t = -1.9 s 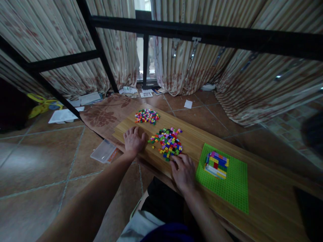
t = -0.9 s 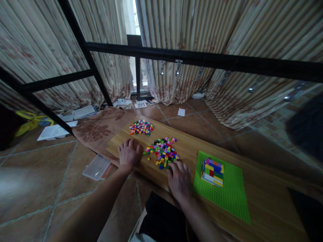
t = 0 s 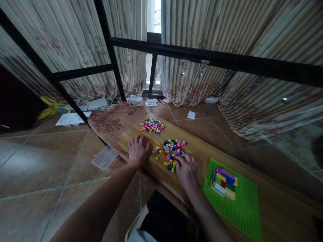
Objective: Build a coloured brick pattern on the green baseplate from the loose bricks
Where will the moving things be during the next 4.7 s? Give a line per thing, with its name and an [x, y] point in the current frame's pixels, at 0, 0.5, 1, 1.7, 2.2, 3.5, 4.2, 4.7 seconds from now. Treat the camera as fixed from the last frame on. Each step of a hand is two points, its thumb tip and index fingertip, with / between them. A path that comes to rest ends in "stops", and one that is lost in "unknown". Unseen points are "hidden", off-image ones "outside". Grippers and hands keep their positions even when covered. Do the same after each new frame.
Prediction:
small black brick: hidden hidden hidden hidden hidden hidden [189, 190] [229, 224]
small blue brick: hidden hidden hidden hidden hidden hidden [192, 192] [234, 227]
left hand: [149, 143]/[144, 137] [148, 143]/[144, 137] [148, 143]/[144, 137] [148, 142]/[144, 137] [148, 143]/[144, 137] [148, 143]/[144, 137] [145, 141]/[143, 137] [234, 238]/[228, 225]
right hand: [177, 160]/[175, 158] [177, 155]/[178, 153] [176, 155]/[177, 153] [178, 156]/[176, 152] [175, 149]/[174, 147] [173, 150]/[170, 148] [191, 191]/[189, 189] [238, 234]/[228, 221]

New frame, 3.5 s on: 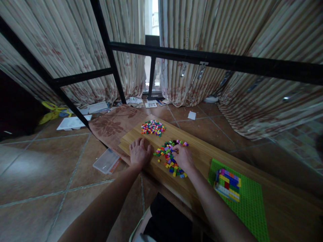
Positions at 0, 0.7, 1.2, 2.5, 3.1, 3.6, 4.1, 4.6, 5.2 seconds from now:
small black brick: hidden [192, 193] [234, 227] hidden hidden hidden hidden hidden hidden
small blue brick: hidden [195, 195] [240, 231] outside [252, 219] [223, 184] [221, 172] hidden hidden
left hand: [149, 146]/[145, 140] [146, 143]/[144, 140] outside/[234, 229] [183, 179]/[185, 177] [250, 221]/[258, 222] [222, 184]/[226, 184] [219, 175]/[221, 174] stops
right hand: [174, 152]/[172, 150] [195, 194]/[192, 192] [244, 238]/[233, 225] outside/[245, 233] [256, 225]/[248, 214] [259, 216]/[251, 208] [255, 215]/[246, 207] stops

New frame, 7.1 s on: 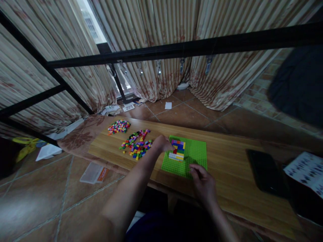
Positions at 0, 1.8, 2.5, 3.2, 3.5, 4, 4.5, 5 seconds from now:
small blue brick: hidden hidden [177, 174] [182, 144] [182, 144] [183, 145] hidden hidden
right hand: [192, 169]/[189, 167] [193, 169]/[191, 166] [180, 178]/[176, 174] [184, 148]/[182, 146] [185, 149]/[183, 146] [187, 145]/[187, 145] [184, 145]/[185, 145] [183, 145]/[185, 145]

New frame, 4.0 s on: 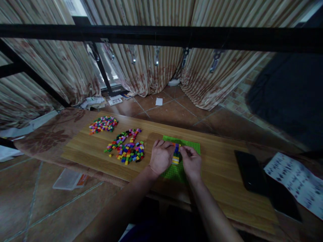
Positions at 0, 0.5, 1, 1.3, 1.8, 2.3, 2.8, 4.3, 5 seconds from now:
small magenta brick: hidden hidden hidden hidden hidden [139, 149] [138, 151] [171, 146] [170, 145]
left hand: [174, 150]/[176, 151] [169, 147]/[170, 141] [173, 149]/[169, 142] [171, 151]/[166, 141] [126, 173]/[128, 166] [127, 172]/[130, 163] [131, 170]/[133, 162] [168, 149]/[170, 148] [168, 151]/[171, 148]
right hand: [182, 148]/[181, 148] [178, 147]/[179, 147] [178, 147]/[179, 147] [181, 148]/[184, 146] [140, 157]/[135, 155] [139, 152]/[136, 151] [137, 153]/[135, 153] [186, 155]/[184, 152] [173, 146]/[179, 143]

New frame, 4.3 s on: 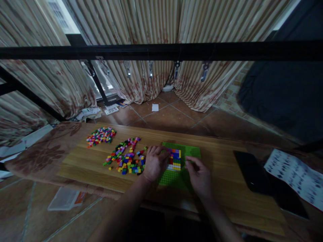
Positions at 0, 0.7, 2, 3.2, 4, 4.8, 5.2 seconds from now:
small blue brick: hidden hidden hidden [135, 169] [136, 167] [182, 160] [180, 158]
left hand: [169, 156]/[171, 155] [169, 159]/[171, 155] [141, 178]/[143, 165] [130, 175]/[133, 169] [133, 171]/[135, 168] [165, 166]/[169, 159] [173, 169]/[175, 159]
right hand: [187, 161]/[185, 158] [174, 153]/[179, 149] [185, 165]/[186, 160] [138, 171]/[136, 167] [141, 172]/[138, 167] [185, 162]/[184, 161] [182, 161]/[180, 158]

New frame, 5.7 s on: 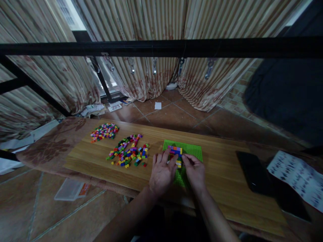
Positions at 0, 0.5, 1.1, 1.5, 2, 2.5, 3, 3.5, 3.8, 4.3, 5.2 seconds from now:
small blue brick: hidden hidden hidden hidden hidden hidden [142, 154] [139, 156] [148, 176] [171, 168] hidden
left hand: [176, 166]/[178, 156] [176, 165]/[178, 156] [175, 165]/[178, 155] [164, 170]/[166, 157] [136, 187]/[138, 175] [120, 183]/[123, 173] [124, 177]/[128, 169] [123, 175]/[125, 165] [146, 179]/[151, 172] [169, 170]/[174, 170] [165, 154]/[166, 154]
right hand: [184, 156]/[181, 156] [183, 155]/[182, 156] [180, 154]/[182, 156] [190, 159]/[190, 160] [154, 179]/[153, 177] [140, 167]/[137, 164] [143, 156]/[143, 154] [141, 160]/[136, 154] [151, 177]/[147, 173] [174, 171]/[170, 167] [180, 157]/[177, 155]

